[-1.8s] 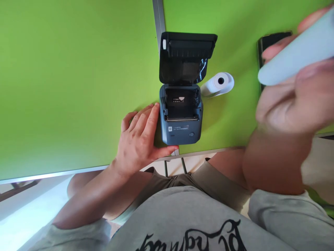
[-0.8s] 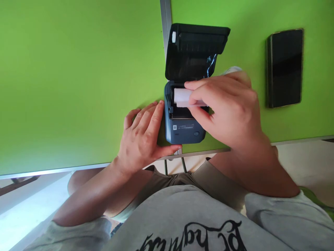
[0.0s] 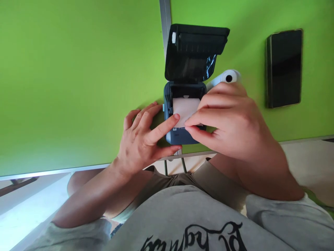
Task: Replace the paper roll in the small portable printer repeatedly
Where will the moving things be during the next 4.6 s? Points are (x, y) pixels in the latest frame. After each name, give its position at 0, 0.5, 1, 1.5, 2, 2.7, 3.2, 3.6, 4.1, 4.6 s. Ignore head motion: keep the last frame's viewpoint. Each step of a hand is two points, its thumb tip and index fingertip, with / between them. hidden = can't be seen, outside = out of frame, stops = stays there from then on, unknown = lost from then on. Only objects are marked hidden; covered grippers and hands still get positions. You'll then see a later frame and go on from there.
dark portable printer with hinged lid: (186, 104) (186, 104) (186, 106) (187, 112) stops
thin white paper roll with wide core: (186, 109) (188, 113) (188, 119) (190, 130) stops
left hand: (180, 149)/(180, 115) (179, 149)/(186, 124) (178, 148)/(186, 126) (181, 149)/(177, 109) (182, 148)/(177, 110) (184, 151)/(166, 102) stops
right hand: (188, 117)/(193, 129) (226, 85)/(221, 51) unknown

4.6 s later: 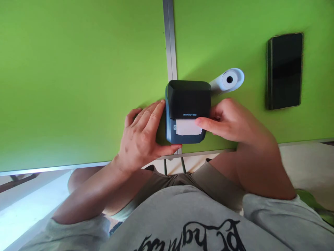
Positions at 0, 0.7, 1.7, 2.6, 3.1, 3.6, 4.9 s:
dark portable printer with hinged lid: (188, 112) (188, 112) (190, 111) (188, 103) stops
thin white paper roll with wide core: (188, 127) (188, 127) (188, 127) (187, 110) (193, 106) (320, 54) (260, 55)

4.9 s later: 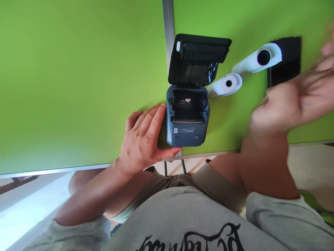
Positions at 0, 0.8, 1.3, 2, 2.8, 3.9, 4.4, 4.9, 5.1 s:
dark portable printer with hinged lid: (189, 107) (188, 106) (188, 106) (188, 107) (188, 107) (188, 107) (188, 106) (188, 107) (189, 115)
thicker white paper roll with narrow core: (225, 85) (225, 85) (223, 83) (211, 91) (192, 101) (186, 116) (189, 116) (189, 117) (191, 131)
left hand: (184, 151)/(168, 105) (184, 150)/(168, 105) (185, 151)/(168, 104) (184, 151)/(168, 103) (184, 151)/(168, 103) (181, 149)/(181, 117) (179, 150)/(183, 122) (179, 149)/(183, 126) (179, 150)/(184, 125)
right hand: (260, 81)/(280, 31) (211, 91)/(215, 78) (213, 92)/(212, 77) (208, 105)/(215, 87) (193, 104)/(190, 108) (187, 126)/(197, 135) (212, 96)/(214, 91) unknown

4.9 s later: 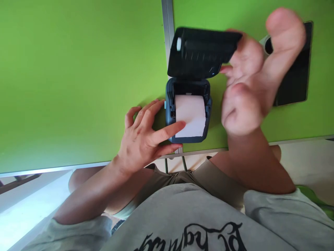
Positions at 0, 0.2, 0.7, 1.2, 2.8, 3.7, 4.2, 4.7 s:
dark portable printer with hinged lid: (189, 101) (190, 110) (189, 109) (189, 109) (190, 110) (190, 110) (189, 103) (189, 102)
thicker white paper roll with narrow core: (190, 112) (192, 127) (191, 127) (191, 127) (191, 127) (191, 127) (189, 104) (189, 111)
left hand: (179, 146)/(184, 121) (180, 146)/(185, 121) (182, 146)/(178, 106) (184, 149)/(166, 95) (184, 150)/(168, 97) stops

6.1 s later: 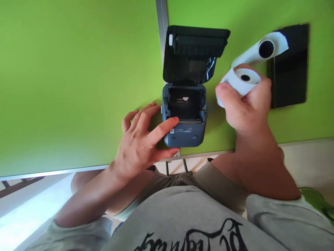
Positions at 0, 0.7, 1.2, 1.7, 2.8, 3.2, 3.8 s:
thin white paper roll with wide core: (258, 52) (258, 52) (258, 52) (258, 52) (247, 61) stops
thicker white paper roll with narrow core: (240, 83) (233, 82) (223, 83) stops
right hand: (215, 88)/(229, 98) (209, 85)/(218, 88) (205, 91)/(215, 73) (269, 72)/(280, 51) (236, 71)/(246, 62) unknown

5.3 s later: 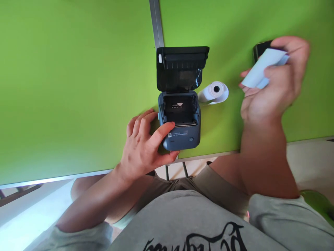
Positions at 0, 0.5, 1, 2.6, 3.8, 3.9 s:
dark portable printer with hinged lid: (180, 112) (179, 111) (181, 112) (182, 119) stops
thin white paper roll with wide core: (264, 69) (190, 118) (179, 109) (186, 133) stops
left hand: (176, 147)/(173, 124) (178, 150)/(172, 123) (178, 150)/(171, 122) (176, 148)/(176, 135) (177, 147)/(169, 116) (179, 148)/(163, 110)
right hand: (259, 76)/(268, 50) (184, 122)/(181, 113) (187, 110)/(178, 121) unknown

